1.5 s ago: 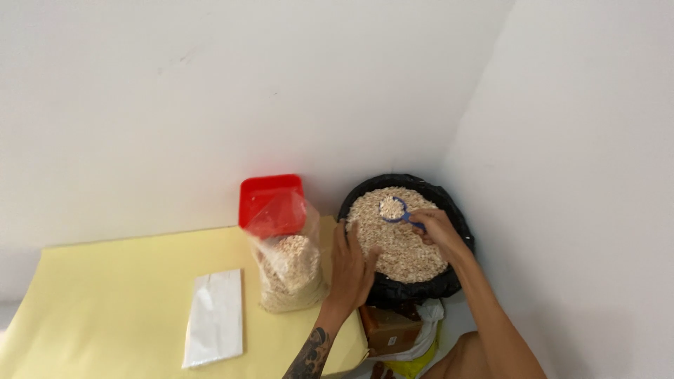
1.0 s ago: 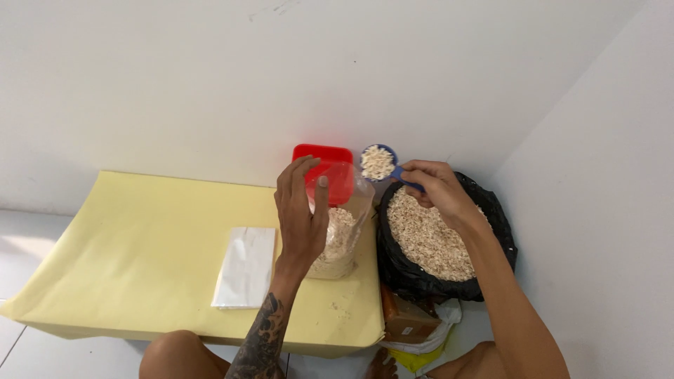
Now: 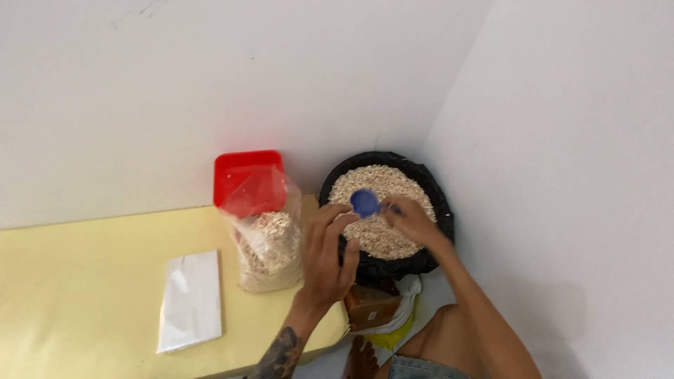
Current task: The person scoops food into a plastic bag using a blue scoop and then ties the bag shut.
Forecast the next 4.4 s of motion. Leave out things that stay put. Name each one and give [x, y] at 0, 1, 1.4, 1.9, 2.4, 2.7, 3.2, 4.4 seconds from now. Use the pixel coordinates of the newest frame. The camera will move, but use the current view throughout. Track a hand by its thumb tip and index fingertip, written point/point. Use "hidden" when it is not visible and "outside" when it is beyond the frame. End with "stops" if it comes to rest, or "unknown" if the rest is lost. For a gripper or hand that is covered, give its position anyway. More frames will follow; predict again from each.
blue plastic scoop: [369, 204] [375, 197] [391, 195] [393, 202] [389, 212] [394, 217] [399, 205] [258, 191]
left hand: [357, 239]/[357, 213] [356, 223]/[331, 201] [361, 224]/[339, 206] [366, 230]/[359, 237] [358, 210]/[339, 199] [357, 208]/[329, 192] [355, 210]/[334, 192] [210, 203]/[216, 182]
right hand: [386, 214]/[382, 214] [383, 207]/[381, 208] [399, 207]/[399, 202] [402, 209]/[401, 211] [395, 220]/[395, 227] [401, 214]/[400, 223] [414, 207]/[408, 214] [283, 194]/[287, 188]

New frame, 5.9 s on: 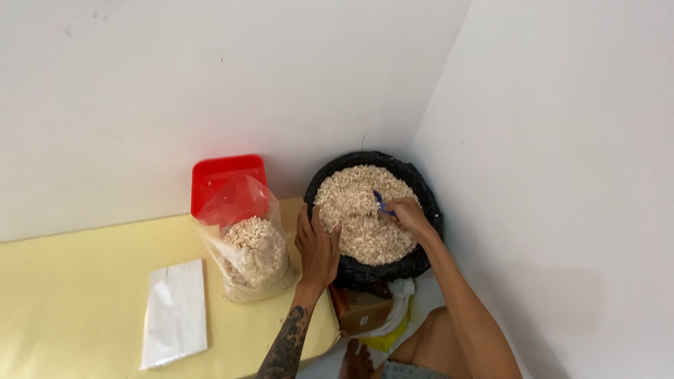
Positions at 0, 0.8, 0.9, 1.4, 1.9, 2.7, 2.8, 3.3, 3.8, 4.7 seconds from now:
blue plastic scoop: [379, 204] [377, 199] [374, 198] [308, 171] [244, 211] [373, 218] [385, 206] [385, 200] [380, 209] [343, 177]
left hand: [332, 215]/[306, 200] [339, 228]/[315, 198] [332, 232]/[312, 199] [188, 238]/[183, 204] [174, 250]/[180, 213] [337, 239]/[322, 216] [336, 232]/[318, 210] [341, 223]/[325, 206] [337, 222]/[307, 205] [314, 252]/[303, 200]
right hand: [388, 209]/[385, 205] [389, 201]/[384, 204] [387, 202]/[384, 205] [328, 178]/[320, 179] [264, 209]/[274, 206] [385, 227]/[384, 225] [398, 214]/[396, 213] [394, 210]/[395, 208] [395, 213]/[387, 219] [363, 182]/[354, 186]

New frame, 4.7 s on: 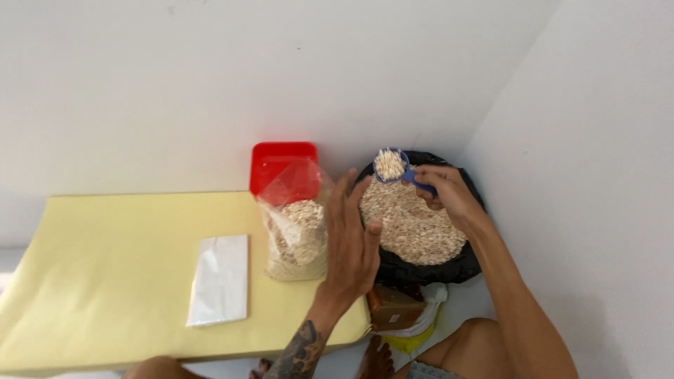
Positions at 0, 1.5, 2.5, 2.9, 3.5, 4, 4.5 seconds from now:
blue plastic scoop: [397, 168] [426, 206] [399, 235] [442, 206] [416, 215] [427, 207] [428, 196]
left hand: [380, 223]/[370, 179] [386, 206]/[374, 186] [384, 208]/[371, 189] [381, 201]/[368, 187] [378, 200]/[358, 184] [377, 200]/[359, 185] [384, 202]/[368, 184]
right hand: [416, 175]/[406, 178] [439, 218]/[439, 209] [414, 233]/[409, 231] [453, 220]/[454, 219] [420, 220]/[415, 220] [445, 209]/[435, 213] [445, 200]/[436, 205]

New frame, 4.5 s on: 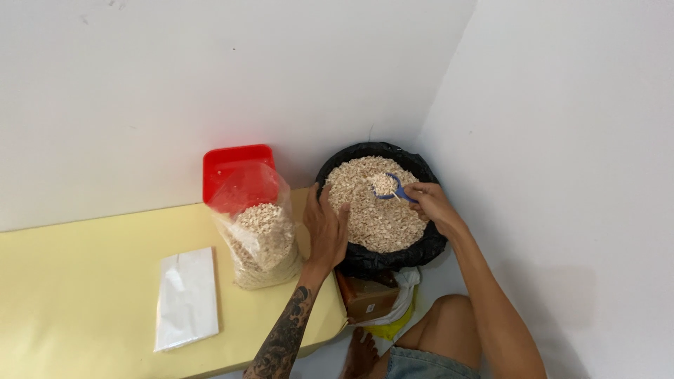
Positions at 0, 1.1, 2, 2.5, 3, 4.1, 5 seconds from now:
blue plastic scoop: [391, 187] [236, 198] [391, 199] [390, 203] [384, 204] [304, 155] [307, 156]
left hand: [345, 199]/[327, 183] [170, 215]/[192, 190] [340, 218]/[327, 202] [340, 215]/[324, 200] [341, 214]/[317, 200] [285, 247]/[292, 202] [198, 239]/[187, 212]
right hand: [407, 189]/[399, 195] [268, 187]/[272, 178] [405, 209]/[404, 207] [398, 211]/[399, 210] [397, 207]/[389, 206] [333, 151]/[326, 162] [335, 163]/[326, 164]

